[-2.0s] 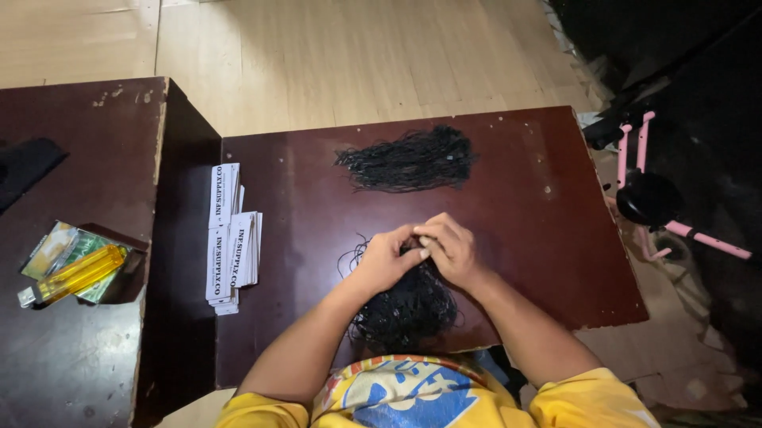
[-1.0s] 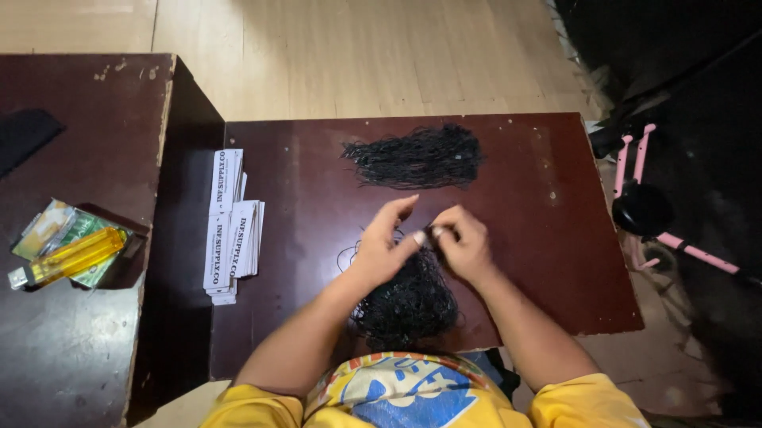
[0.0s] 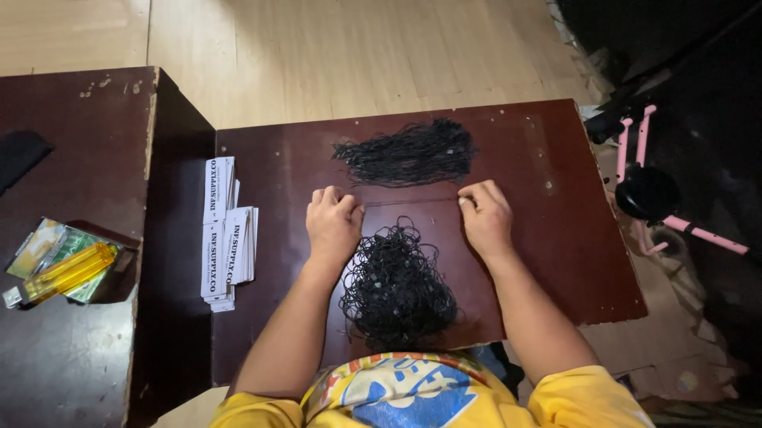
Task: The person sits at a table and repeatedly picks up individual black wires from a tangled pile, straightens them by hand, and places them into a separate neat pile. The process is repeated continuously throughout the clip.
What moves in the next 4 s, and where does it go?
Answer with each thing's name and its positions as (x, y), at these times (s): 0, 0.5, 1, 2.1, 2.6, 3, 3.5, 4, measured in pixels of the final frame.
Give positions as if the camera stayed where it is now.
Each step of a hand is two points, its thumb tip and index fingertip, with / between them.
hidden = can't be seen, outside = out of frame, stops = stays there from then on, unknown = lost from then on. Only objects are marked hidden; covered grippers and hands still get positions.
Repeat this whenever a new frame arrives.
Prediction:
left hand: (360, 208)/(353, 210) (343, 212)/(348, 204) (366, 217)/(370, 207) (386, 222)/(357, 189) (387, 221)/(355, 188) (385, 225)/(385, 224) (380, 249)/(368, 230) (384, 269)/(384, 261)
right hand: (464, 199)/(463, 194) (477, 200)/(468, 194) (472, 205)/(462, 200) (455, 204)/(463, 187) (456, 205)/(463, 184) (421, 238)/(414, 234) (423, 228)/(416, 226) (425, 227)/(416, 225)

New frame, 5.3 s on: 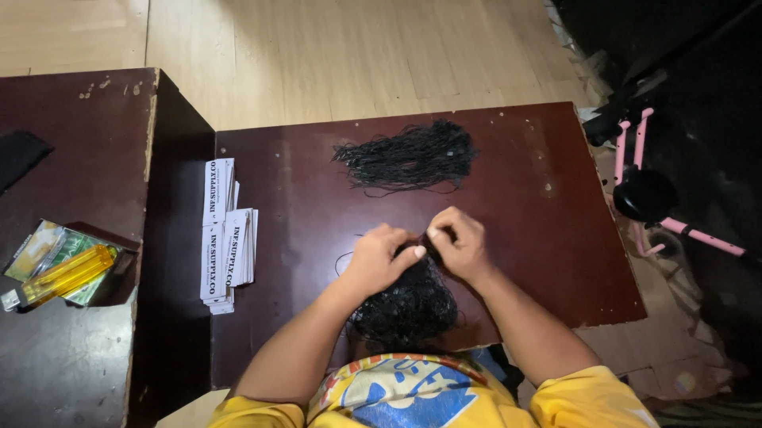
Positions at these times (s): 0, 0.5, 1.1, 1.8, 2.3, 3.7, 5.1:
thin black wire: (423, 240) (430, 229) (415, 204) (421, 201) (417, 195) (421, 189) (420, 186)
left hand: (421, 252)/(418, 239) (415, 252)/(420, 250) (365, 217)/(359, 214) (374, 223)/(381, 210) (384, 227)/(371, 200) (395, 232)/(385, 196) (397, 232)/(378, 195)
right hand: (431, 227)/(432, 231) (448, 212)/(449, 215) (465, 200)/(470, 199) (477, 202)/(470, 201) (469, 204)/(465, 197) (481, 196)/(482, 179) (436, 206)/(449, 183)

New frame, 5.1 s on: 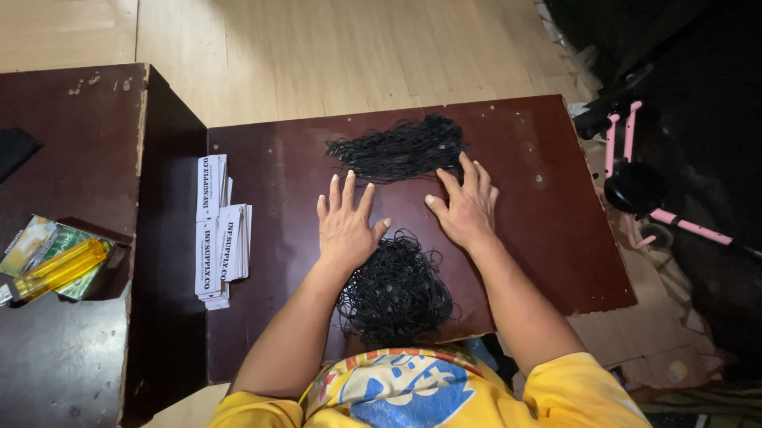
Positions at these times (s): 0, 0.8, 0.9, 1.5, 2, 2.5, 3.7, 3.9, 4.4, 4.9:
left hand: (389, 224)/(370, 188) (396, 228)/(385, 195) (390, 221)/(386, 193) (401, 251)/(392, 232) (389, 240)/(390, 233) (404, 228)/(400, 203) (386, 215)/(388, 221) (376, 206)/(379, 216) (366, 208)/(363, 222) (414, 247)/(404, 248)
right hand: (427, 198)/(440, 175) (438, 200)/(441, 185) (440, 197)/(440, 182) (402, 234)/(413, 235) (422, 223)/(415, 216) (419, 223)/(418, 216) (446, 209)/(450, 203) (447, 212)/(450, 205) (431, 218)/(428, 207) (419, 219)/(417, 218)

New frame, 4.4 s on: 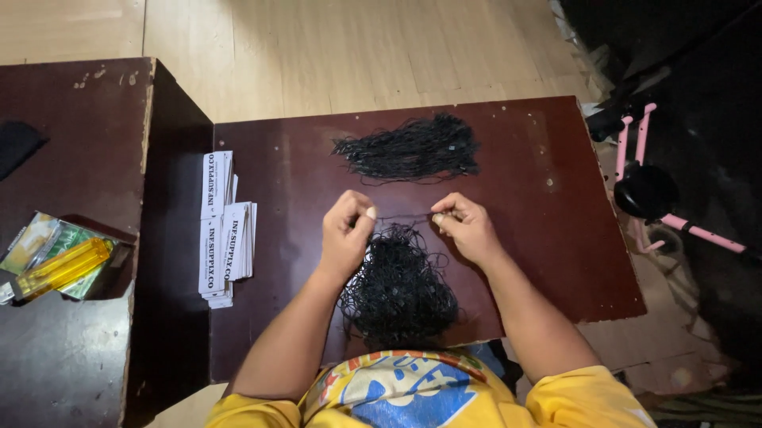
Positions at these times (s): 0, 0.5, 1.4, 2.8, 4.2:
thin black wire: (405, 218) (416, 226) (418, 238) (416, 229) (413, 199)
left hand: (374, 210)/(371, 224) (423, 252)/(412, 253) (419, 246)/(418, 237) (410, 245)/(409, 244) (367, 209)/(358, 210)
right hand: (439, 220)/(436, 209) (427, 222)/(425, 221) (419, 234)/(421, 231) (428, 223)/(422, 221) (462, 197)/(462, 192)

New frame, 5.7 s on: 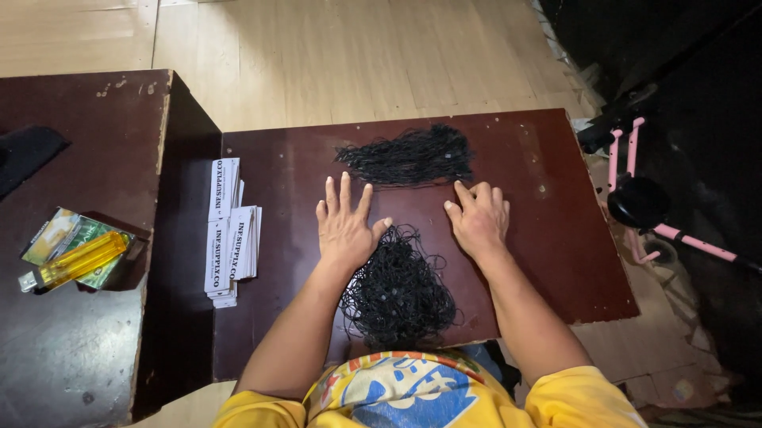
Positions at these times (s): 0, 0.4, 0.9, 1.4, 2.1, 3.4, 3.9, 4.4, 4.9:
thin black wire: hidden hidden hidden hidden hidden hidden (407, 232) (429, 223) (415, 238)
left hand: (391, 222)/(368, 190) (402, 231)/(400, 201) (372, 218)/(381, 215) (383, 228)/(376, 225) (385, 219)/(385, 198) (388, 223)/(380, 226) (403, 238)/(411, 214) (403, 236)/(407, 236) (413, 242)/(418, 240)
right hand: (448, 203)/(458, 185) (449, 205)/(446, 191) (433, 218)/(426, 210) (421, 225)/(414, 221) (427, 216)/(425, 196) (420, 226)/(415, 216) (409, 239)/(409, 231) (461, 201)/(458, 203) (411, 241)/(408, 242)

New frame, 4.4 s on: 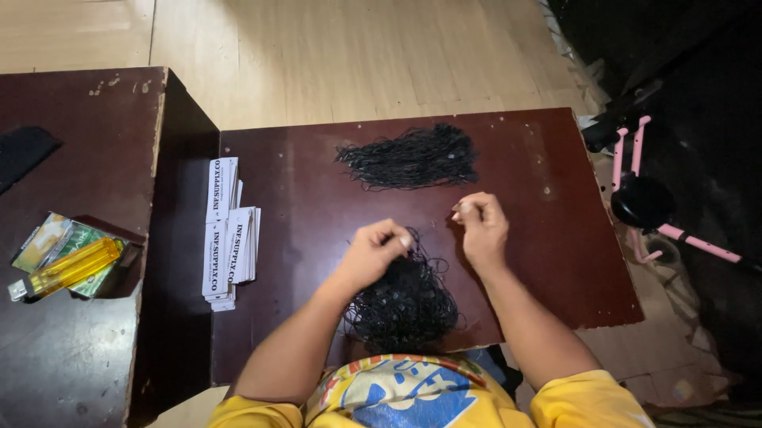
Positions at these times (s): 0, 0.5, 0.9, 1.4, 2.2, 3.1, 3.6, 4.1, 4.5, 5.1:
thin black wire: (433, 226) (419, 242) (424, 227) (446, 222) (451, 227) (442, 233) (431, 221) (485, 229) (461, 243) (425, 236)
left hand: (407, 239)/(411, 239) (417, 245)/(422, 243) (399, 250)/(398, 232) (389, 248)/(395, 240) (402, 265)/(392, 272) (417, 261)/(406, 249) (392, 270)/(417, 243) (402, 243)/(413, 224) (431, 266)/(439, 252) (423, 253)/(426, 230)
right hand: (466, 204)/(463, 206) (415, 244)/(412, 246) (451, 212)/(445, 209) (485, 194)/(476, 187) (491, 189)/(483, 180) (482, 197)/(472, 186) (465, 198)/(457, 189) (470, 200)/(458, 193) (437, 219)/(427, 210) (426, 228)/(424, 222)

